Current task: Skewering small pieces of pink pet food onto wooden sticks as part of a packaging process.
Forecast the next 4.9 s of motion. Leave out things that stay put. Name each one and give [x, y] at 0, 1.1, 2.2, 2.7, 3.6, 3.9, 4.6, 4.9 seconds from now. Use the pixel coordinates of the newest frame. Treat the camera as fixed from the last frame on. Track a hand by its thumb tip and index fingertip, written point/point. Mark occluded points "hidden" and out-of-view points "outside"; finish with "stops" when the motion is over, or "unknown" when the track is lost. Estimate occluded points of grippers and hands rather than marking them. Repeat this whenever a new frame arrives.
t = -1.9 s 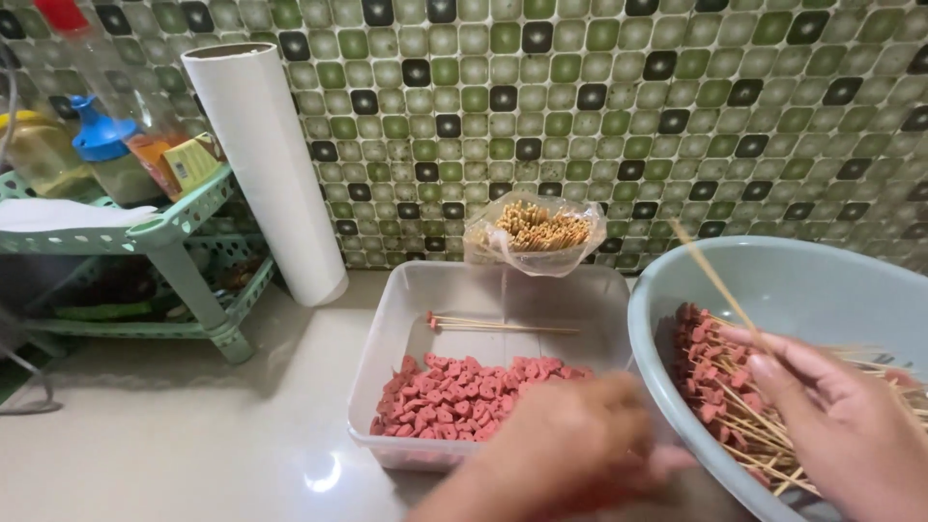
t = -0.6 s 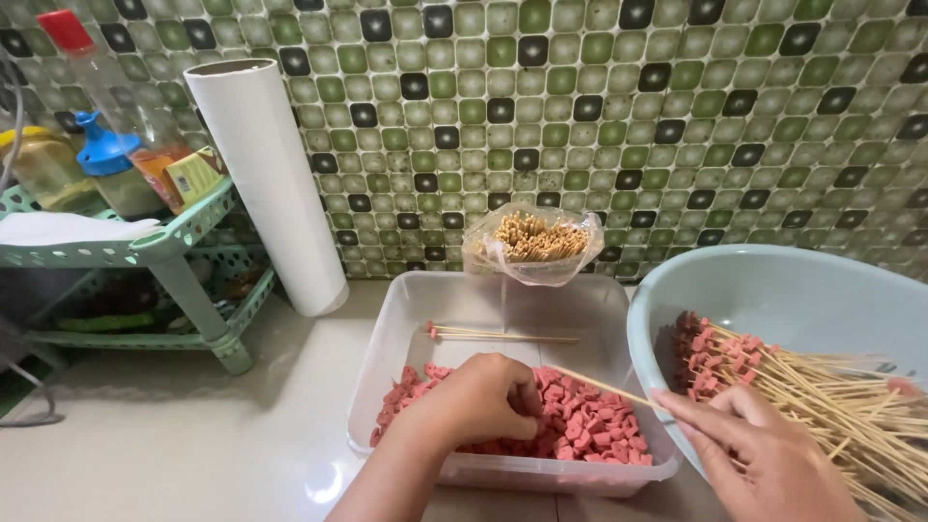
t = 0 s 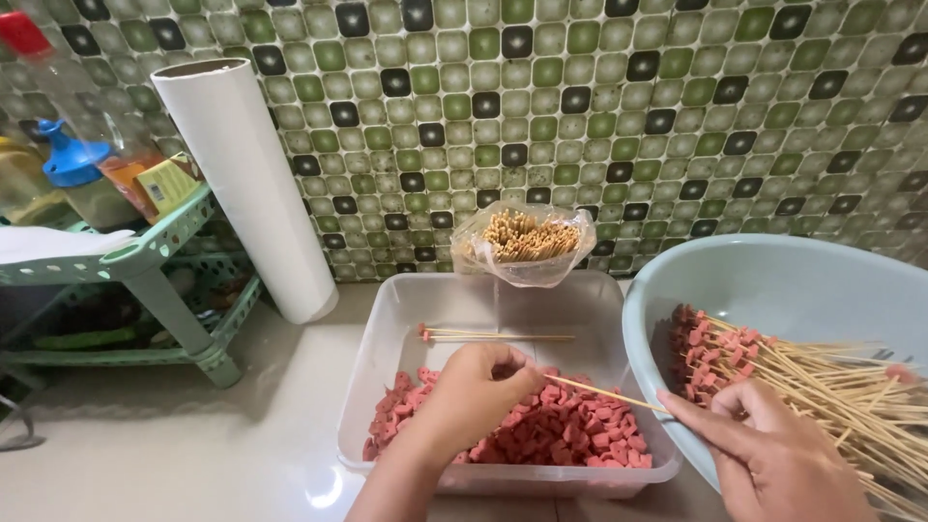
wooden skewer: [638, 403] [643, 402] [644, 405] [641, 411] [505, 344] [503, 369] stops
pink pet food piece: [536, 374] [551, 375] [553, 375] hidden hidden hidden hidden [427, 358]
left hand: [540, 373]/[539, 392] [547, 369]/[553, 374] [552, 379]/[559, 367] [583, 404]/[589, 384] [436, 316]/[433, 307] [467, 201]/[482, 179] [483, 247]/[504, 221] [716, 422]/[762, 405]
right hand: [719, 450]/[667, 408] [722, 448]/[671, 409] [708, 449]/[661, 401] [705, 450]/[659, 408] [691, 448]/[685, 375] [691, 449]/[680, 380] [685, 450]/[669, 396] [703, 440]/[712, 378]

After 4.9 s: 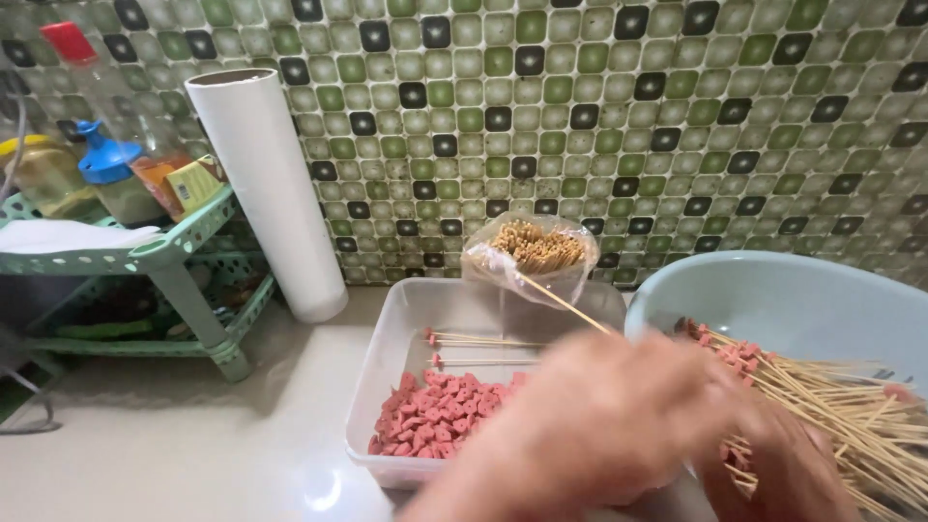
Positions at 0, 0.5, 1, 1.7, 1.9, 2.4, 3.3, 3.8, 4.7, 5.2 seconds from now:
wooden skewer: [587, 318] [702, 401] [677, 405] [649, 409] [648, 408] [649, 424] [653, 416] [658, 412] [655, 435] [451, 320]
left hand: [703, 422]/[744, 406] [752, 455]/[760, 414] [485, 431]/[493, 411] [490, 432]/[489, 428] [509, 427]/[504, 420] [488, 445]/[491, 418] [550, 385]/[552, 362] [572, 394]/[570, 364] [612, 435]/[618, 428] [384, 347]/[390, 341]
right hand: [697, 448]/[705, 387] [706, 462]/[672, 381] [738, 422]/[715, 391] [686, 435]/[654, 390] [689, 436]/[662, 389] [687, 440]/[667, 398] [705, 445]/[676, 404] [707, 441]/[684, 404] [699, 463]/[667, 420] [690, 448]/[695, 357]

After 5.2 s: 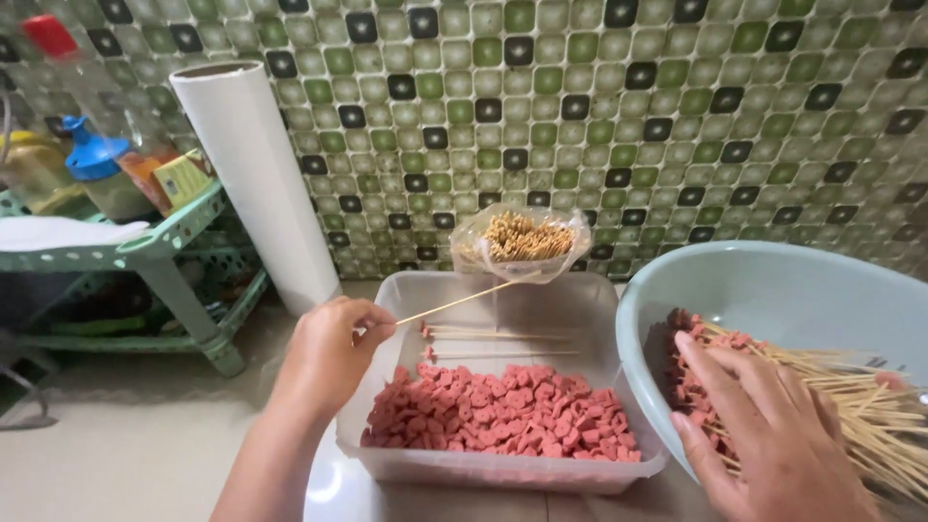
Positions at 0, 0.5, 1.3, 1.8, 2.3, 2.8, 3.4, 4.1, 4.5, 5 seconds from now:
wooden skewer: [447, 306] [498, 334] hidden hidden hidden hidden hidden hidden hidden hidden
wooden skewer: hidden hidden hidden hidden hidden [641, 393] [632, 391] [624, 389] [625, 384] [626, 380]
left hand: [379, 334]/[386, 328] [436, 328]/[439, 332] [504, 203]/[496, 210] [504, 240]/[499, 241] [574, 187]/[582, 179] outside/[762, 504] [493, 407]/[493, 382] [531, 362]/[543, 373] [523, 355]/[533, 366] [525, 358]/[533, 365]
right hand: [685, 432]/[691, 343] [678, 438]/[673, 360] [682, 443]/[679, 368] [682, 443]/[674, 369] [690, 435]/[686, 358] [647, 457]/[610, 371] [766, 379]/[740, 366] [680, 424]/[632, 387] [687, 424]/[641, 384] [685, 419]/[644, 383]

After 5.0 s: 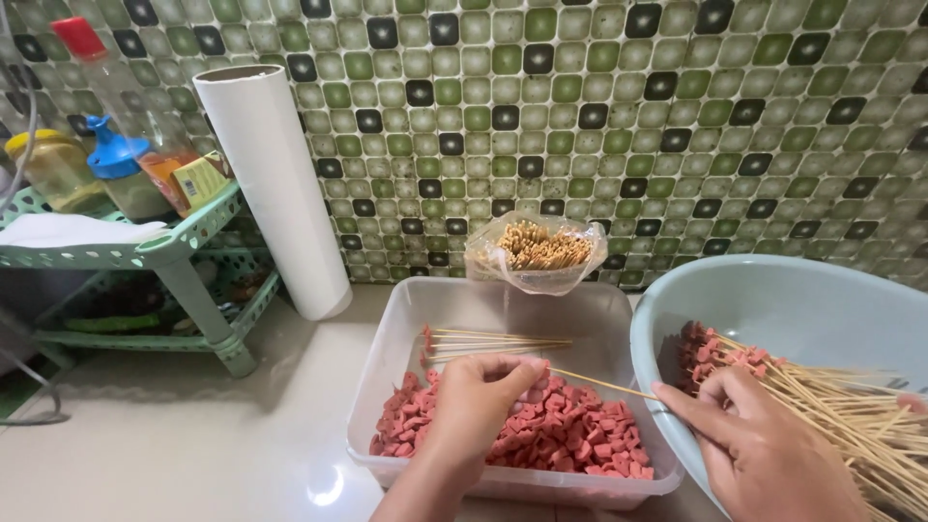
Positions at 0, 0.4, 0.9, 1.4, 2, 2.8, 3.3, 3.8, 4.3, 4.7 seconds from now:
wooden skewer: [641, 393] [641, 396] [642, 397] [639, 397] [638, 405] [517, 340] hidden hidden hidden hidden
left hand: [539, 369]/[546, 376] [542, 372]/[548, 370] [548, 372]/[547, 369] [551, 375]/[556, 370] [585, 394]/[582, 384] [457, 332]/[460, 338] [483, 186]/[492, 176] [506, 266]/[507, 259] [537, 234]/[532, 235] [538, 245]/[535, 252]
right hand: [701, 435]/[658, 397] [700, 439]/[656, 399] [702, 439]/[658, 400] [697, 442]/[653, 400] [693, 443]/[651, 401] [685, 430]/[671, 375] [683, 433]/[664, 382] [692, 437]/[669, 387] [692, 434]/[674, 377] [692, 441]/[671, 378]

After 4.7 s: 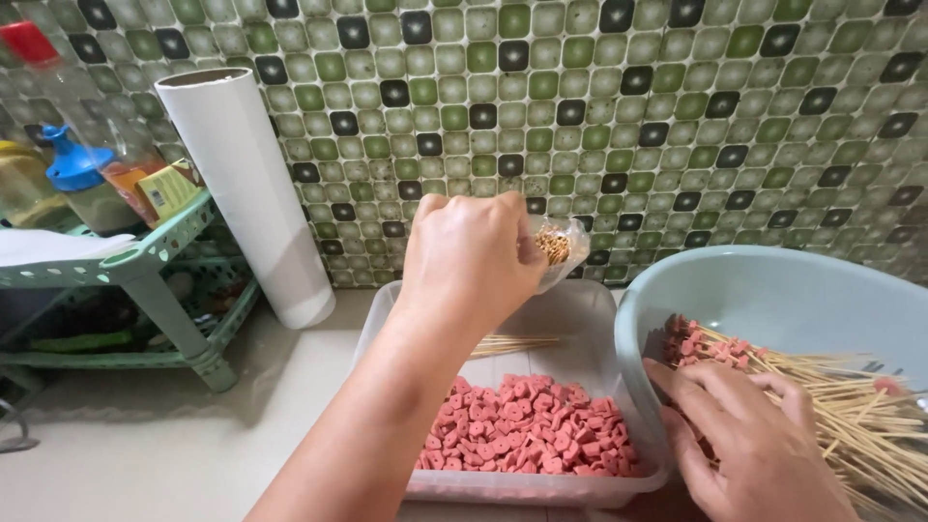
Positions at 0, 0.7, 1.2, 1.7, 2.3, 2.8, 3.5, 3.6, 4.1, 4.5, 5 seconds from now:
wooden skewer: hidden hidden hidden hidden hidden [570, 193] [645, 362] [652, 376] [636, 383] stops
left hand: [516, 241]/[514, 248] [512, 196]/[512, 199] [515, 141]/[524, 154] [532, 205]/[536, 189] [533, 204]/[539, 190] outside [558, 323]/[554, 382] [544, 406]/[522, 421] [484, 426]/[498, 419] [454, 411]/[489, 405] [467, 413]/[486, 398]
right hand: [677, 432]/[654, 370] [673, 426]/[655, 377] [674, 431]/[653, 378] [671, 443]/[645, 376] [674, 442]/[646, 375] [680, 425]/[704, 336] [717, 431]/[693, 368] [701, 423]/[681, 376] [693, 427]/[663, 379] [693, 429]/[657, 382] [694, 436]/[655, 384]

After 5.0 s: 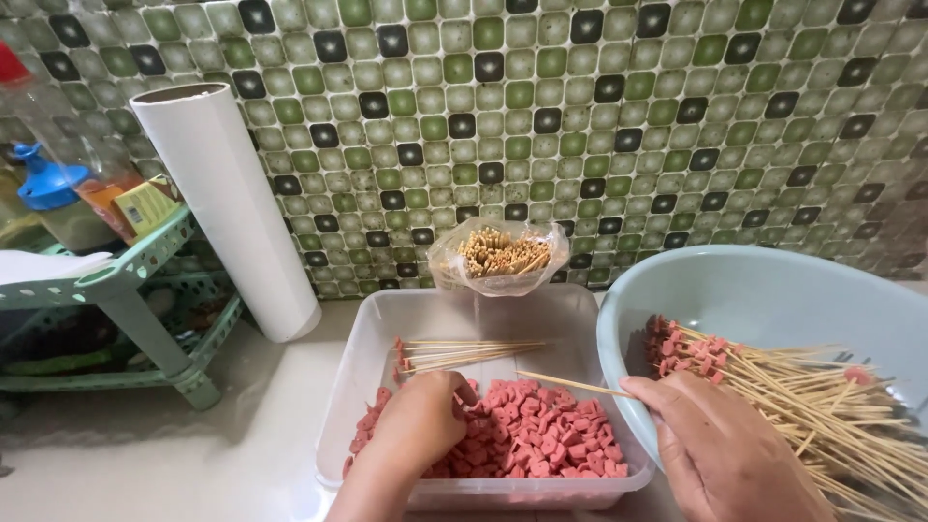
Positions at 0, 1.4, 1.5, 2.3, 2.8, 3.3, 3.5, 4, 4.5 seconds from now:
wooden skewer: [615, 391] [608, 393] [608, 393] [606, 401] [605, 406] [603, 406] [606, 417] [584, 392] [483, 350]
pink pet food piece: [467, 402] [512, 368] [515, 365] [530, 381] [524, 389] [525, 391] hidden hidden hidden
left hand: [450, 422]/[469, 406] [511, 377]/[511, 349] [503, 377]/[514, 354] [531, 394]/[528, 369] [520, 396]/[531, 390] [521, 399]/[530, 391] [542, 413]/[546, 399] [493, 398]/[504, 396] [416, 360]/[425, 363]
right hand: [669, 435]/[631, 385] [666, 436]/[620, 381] [669, 435]/[621, 381] [658, 441]/[610, 387] [657, 445]/[607, 394] [655, 446]/[606, 395] [650, 451]/[600, 402] [650, 439]/[613, 380] [649, 434]/[617, 374]

